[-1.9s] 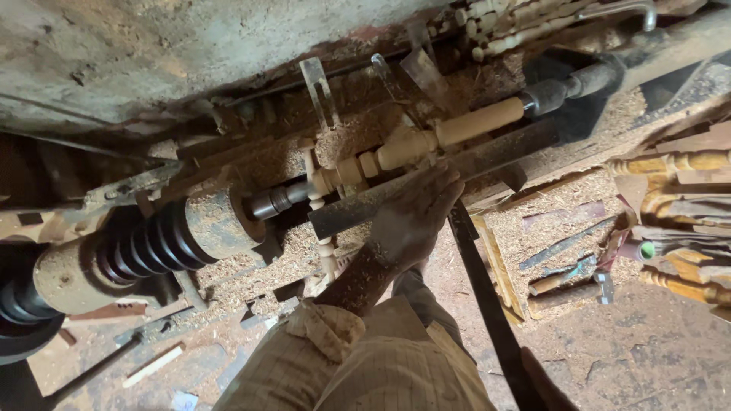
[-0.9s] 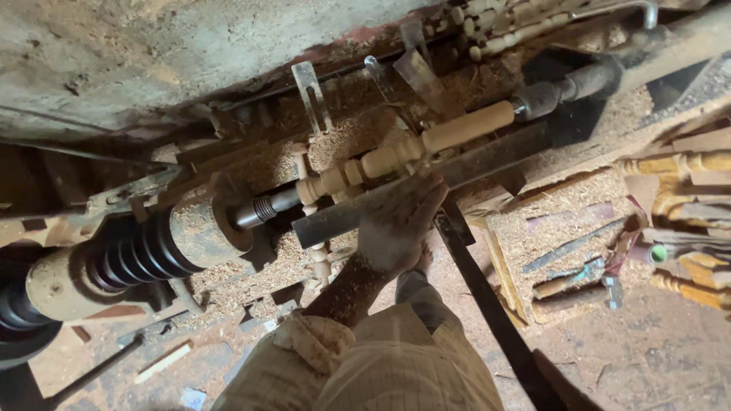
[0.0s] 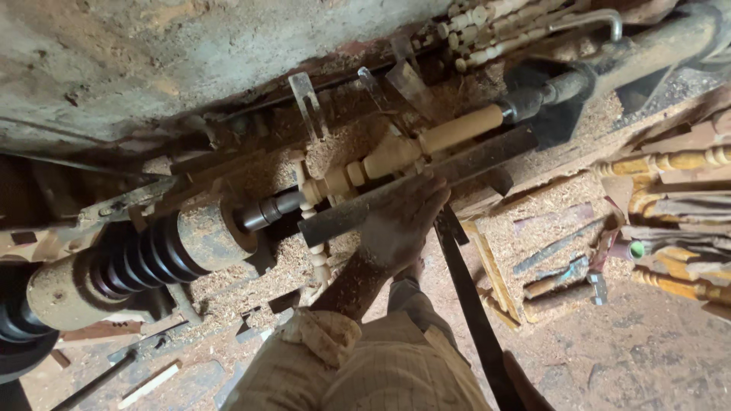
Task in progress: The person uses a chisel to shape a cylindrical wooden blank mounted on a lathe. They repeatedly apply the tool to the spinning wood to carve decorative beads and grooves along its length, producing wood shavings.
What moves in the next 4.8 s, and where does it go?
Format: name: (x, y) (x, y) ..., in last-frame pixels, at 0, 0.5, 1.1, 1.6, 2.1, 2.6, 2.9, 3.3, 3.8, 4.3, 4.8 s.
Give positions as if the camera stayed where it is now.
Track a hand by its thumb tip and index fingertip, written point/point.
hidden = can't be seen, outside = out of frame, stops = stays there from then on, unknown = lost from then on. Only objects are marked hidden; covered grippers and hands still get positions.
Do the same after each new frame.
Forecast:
long dark metal turning chisel: (466, 291) (473, 291) (535, 232) (460, 297) (454, 301) (457, 299) (473, 298) (527, 252) (464, 295) (469, 296) (535, 251)
right hand: (473, 384)/(501, 334) (505, 385)/(521, 328) (610, 321)/(593, 270) (477, 391)/(500, 342) (457, 393)/(486, 341) (465, 395)/(492, 342) (497, 397)/(513, 340) (603, 330)/(584, 276) (484, 387)/(501, 336) (487, 390)/(512, 336) (615, 325)/(597, 271)

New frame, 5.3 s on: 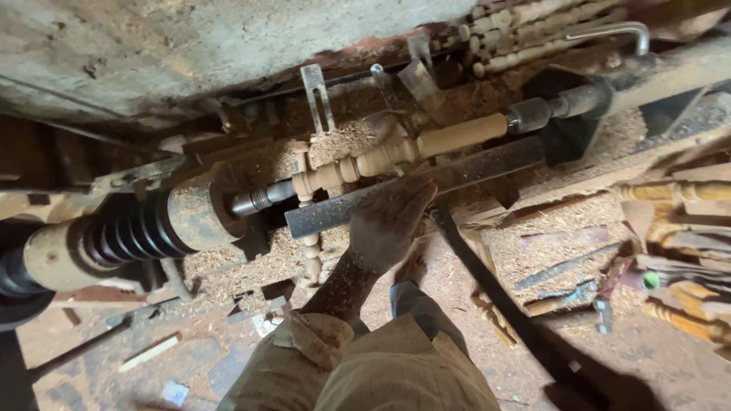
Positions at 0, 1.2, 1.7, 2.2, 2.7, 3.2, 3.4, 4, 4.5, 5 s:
long dark metal turning chisel: (491, 287) (460, 303) (505, 281) (518, 251) (478, 296) (501, 287) (463, 297) (484, 294) (529, 276) (537, 263)
left hand: (424, 196)/(433, 187) (416, 195)/(432, 185) (416, 194)/(421, 185) (412, 183)/(417, 177) (421, 195)/(436, 184) (422, 195)/(434, 184) (413, 189)/(436, 182) (419, 196)/(439, 183) (441, 193)/(448, 184) (458, 185)/(463, 177)
right hand: (545, 372)/(548, 316) (473, 396)/(495, 337) (562, 370)/(556, 301) (594, 326)/(575, 264) (513, 394)/(527, 335) (542, 381)/(548, 321) (483, 396)/(505, 336) (517, 397)/(529, 334) (588, 358)/(587, 306) (597, 344)/(594, 295)

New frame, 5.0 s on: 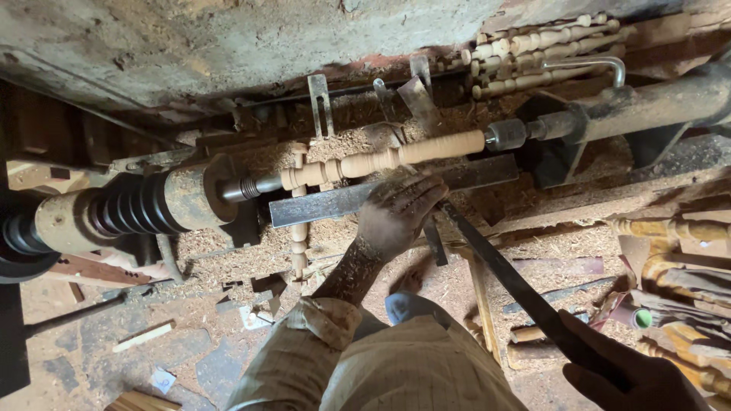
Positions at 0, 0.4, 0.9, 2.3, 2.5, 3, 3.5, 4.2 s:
long dark metal turning chisel: (512, 280) (505, 281) (507, 286) (539, 298) (558, 285) (573, 255) (493, 297) (458, 306)
left hand: (439, 196)/(444, 188) (429, 189)/(434, 183) (447, 190)/(451, 180) (497, 200)/(499, 196) (493, 190)/(501, 185) (455, 184)/(475, 171) (435, 207)/(454, 189) (471, 208)/(475, 194)
right hand: (568, 368)/(571, 320) (555, 362)/(557, 312) (540, 364)/(548, 311) (558, 394)/(585, 351) (602, 383)/(616, 335) (630, 327)/(624, 279) (525, 385)/(539, 345) (429, 388)/(464, 348)

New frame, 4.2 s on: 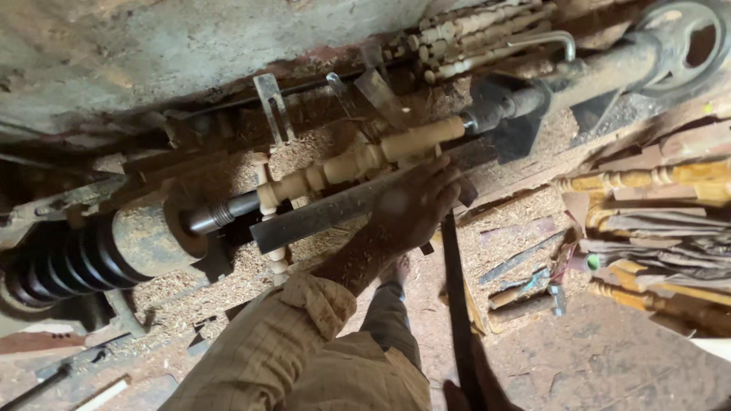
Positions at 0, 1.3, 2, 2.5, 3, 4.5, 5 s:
long dark metal turning chisel: (457, 291) (482, 276) (488, 282) (551, 247) (513, 270) (552, 187) (494, 275)
left hand: (455, 193)/(455, 179) (442, 198)/(450, 181) (461, 196)/(466, 180) (448, 178)/(457, 169) (466, 182)/(470, 166) (448, 166)/(457, 155) (453, 186)/(467, 165)
right hand: (442, 376)/(468, 330) (493, 369)/(515, 319) (501, 378)/(525, 331) (612, 323)/(600, 272) (543, 348)/(557, 298) (610, 242)/(587, 202) (520, 363)/(540, 311)

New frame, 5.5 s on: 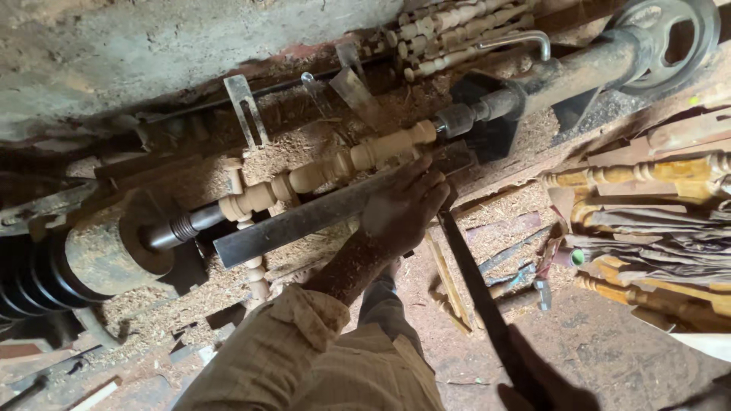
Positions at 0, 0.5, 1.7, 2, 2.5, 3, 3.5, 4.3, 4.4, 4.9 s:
long dark metal turning chisel: (480, 288) (529, 234) (434, 292) (454, 292) (529, 243) (525, 211) (456, 286) (498, 241) (492, 245) (443, 288)
left hand: (434, 199)/(444, 186) (432, 183)/(441, 165) (434, 197)/(442, 174) (433, 193)/(444, 175) (438, 182)/(449, 165) (432, 182)/(432, 164) (433, 186)/(435, 173) (401, 189)/(412, 173) (398, 193)/(411, 174) (408, 200)/(413, 183)
right hand: (501, 382)/(521, 326) (602, 305)/(589, 254) (430, 379)/(462, 342) (460, 382)/(483, 338) (593, 330)/(585, 279) (591, 286)/(570, 240) (462, 370)/(483, 325) (570, 313)/(555, 259) (563, 317)/(549, 266) (462, 372)/(481, 319)

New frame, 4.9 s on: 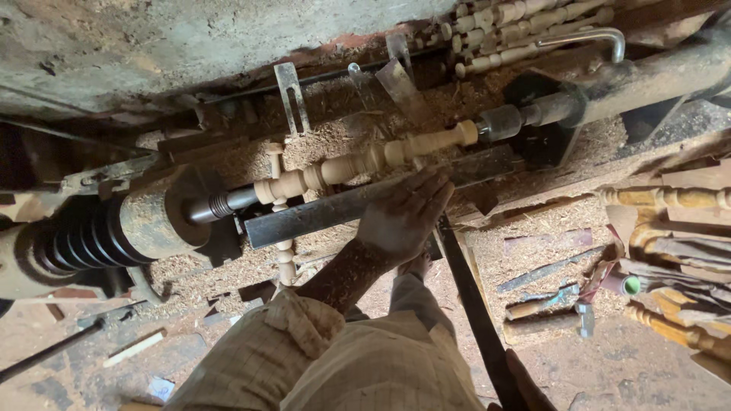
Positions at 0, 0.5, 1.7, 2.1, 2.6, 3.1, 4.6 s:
long dark metal turning chisel: (471, 297) (451, 299) (520, 285) (468, 301) (524, 294) (561, 251) (477, 300)
left hand: (444, 201)/(451, 184) (459, 197)/(468, 172) (468, 189)/(478, 174) (474, 194)/(482, 178) (477, 197)/(485, 184) (474, 187)/(484, 169) (472, 198)/(482, 177)
right hand: (481, 386)/(509, 335) (434, 390)/(476, 350) (556, 375)/(573, 326) (454, 383)/(495, 344) (561, 404)/(577, 346) (645, 349)/(630, 288) (469, 394)/(505, 354)

